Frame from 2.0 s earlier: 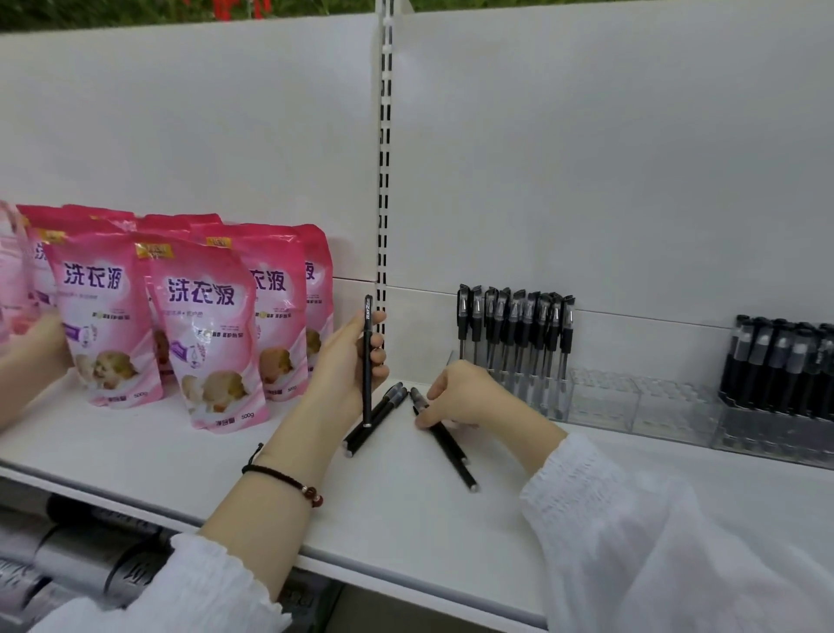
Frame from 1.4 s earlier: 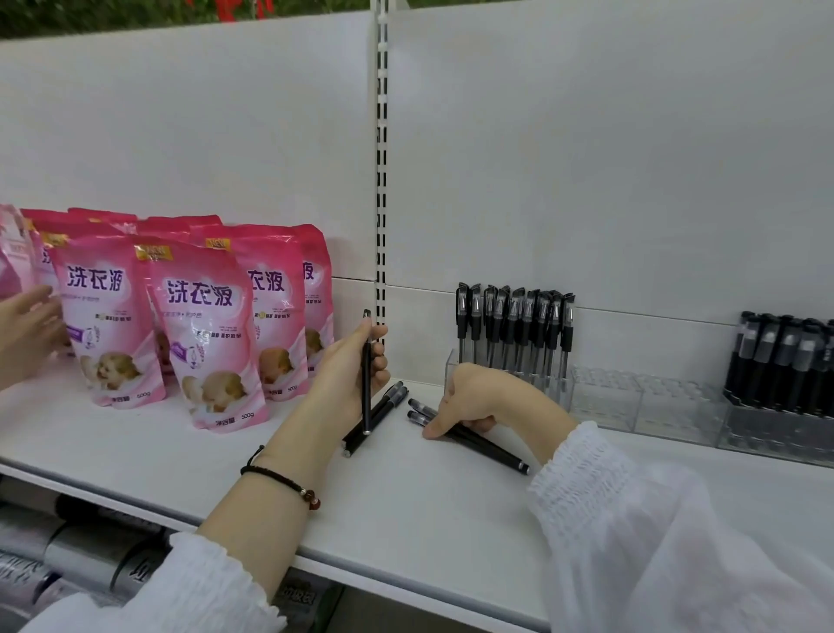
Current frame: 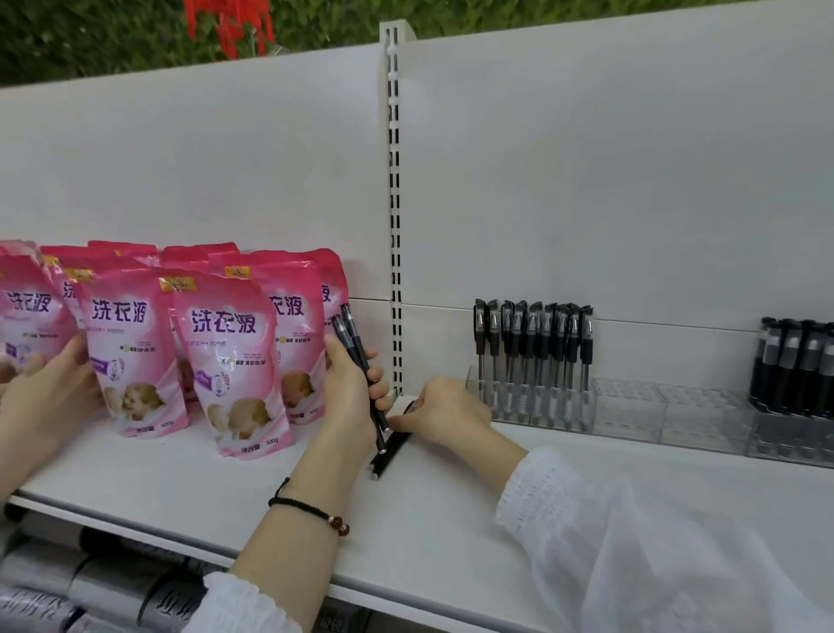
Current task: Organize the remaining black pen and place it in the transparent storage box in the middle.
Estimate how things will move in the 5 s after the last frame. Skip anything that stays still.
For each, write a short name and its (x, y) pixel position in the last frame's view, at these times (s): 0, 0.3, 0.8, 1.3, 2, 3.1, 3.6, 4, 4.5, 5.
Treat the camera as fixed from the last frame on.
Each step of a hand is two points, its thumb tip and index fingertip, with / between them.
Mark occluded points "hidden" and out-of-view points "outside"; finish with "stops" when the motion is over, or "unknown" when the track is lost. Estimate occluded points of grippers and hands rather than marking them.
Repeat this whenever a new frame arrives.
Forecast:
black pen: (362, 371) (368, 380) (379, 387) (414, 397) (428, 388) (621, 386) outside outside outside outside
pair of black pens: (395, 441) (440, 443) (481, 430) (445, 378) hidden hidden hidden hidden hidden hidden
left hand: (327, 332)/(374, 353) (357, 337)/(377, 357) (387, 350)/(399, 360) (433, 352)/(452, 365) (450, 360)/(452, 350) (623, 388)/(600, 381) outside outside outside outside
right hand: (386, 421)/(420, 418) (426, 436)/(433, 413) (455, 420)/(467, 411) (435, 351)/(441, 353) (447, 331)/(443, 333) (711, 431)/(691, 397) outside outside outside outside

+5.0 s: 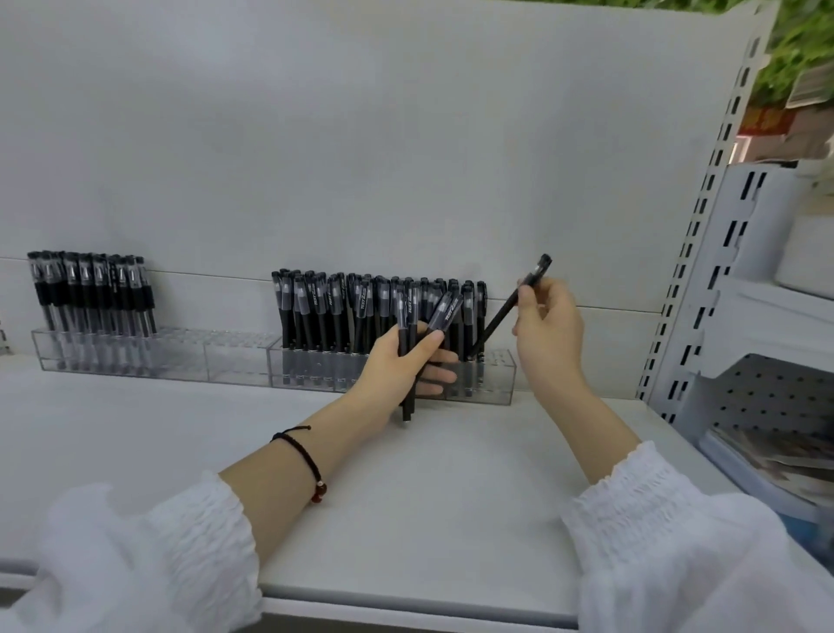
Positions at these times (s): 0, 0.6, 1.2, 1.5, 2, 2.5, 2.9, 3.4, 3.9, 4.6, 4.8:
black pen: (409, 352) (416, 356) (420, 362) (425, 365) (422, 361) (427, 362) (427, 360) (432, 360) (429, 358) stops
black pen: (508, 307) (488, 333) hidden hidden hidden hidden hidden hidden hidden hidden hidden
black pen: hidden hidden (445, 345) (459, 344) (517, 309) (494, 334) hidden hidden hidden hidden hidden
black pen: hidden hidden hidden hidden hidden hidden (450, 334) (485, 317) (526, 297) (499, 329) (497, 329)
left hand: (437, 332)/(436, 335) (443, 331)/(450, 337) (446, 336)/(454, 348) (449, 334)/(461, 335) (438, 334)/(452, 341) (444, 341)/(447, 348) (450, 335)/(456, 338) (459, 339)/(468, 342) (452, 337)/(465, 342) (444, 333)/(453, 355) (441, 338)/(449, 355)
right hand: (525, 284)/(519, 282) (491, 314)/(487, 313) (451, 319)/(459, 337) (465, 314)/(468, 331) (523, 288)/(520, 281) (489, 318)/(502, 311) (474, 313)/(478, 329) (488, 303)/(490, 313) (530, 289)/(533, 287) (500, 319)/(497, 319) (498, 324)/(494, 328)

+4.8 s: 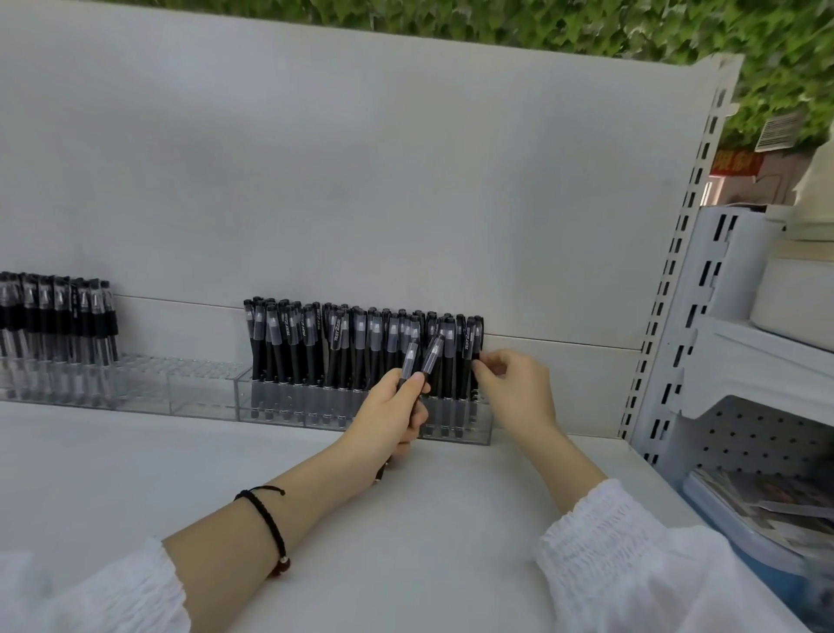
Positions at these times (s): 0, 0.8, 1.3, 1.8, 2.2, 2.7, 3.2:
black pen: (403, 389) (404, 402) (387, 377) (394, 384) (399, 382) (427, 393) (504, 338)
black pen: (424, 373) (425, 394) (506, 333) (483, 367) (481, 367) hidden hidden
left hand: (417, 372)/(426, 390) (429, 375)/(437, 378) (401, 354)/(413, 369) (395, 371)/(405, 380) (400, 378)/(410, 375) (431, 383)/(439, 388) (442, 406)/(429, 399)
right hand: (478, 357)/(473, 361) (433, 351)/(432, 360) (517, 312)/(517, 310) (484, 351)/(483, 352) (492, 342)/(492, 361) (432, 355)/(436, 357) (514, 308)/(515, 304)

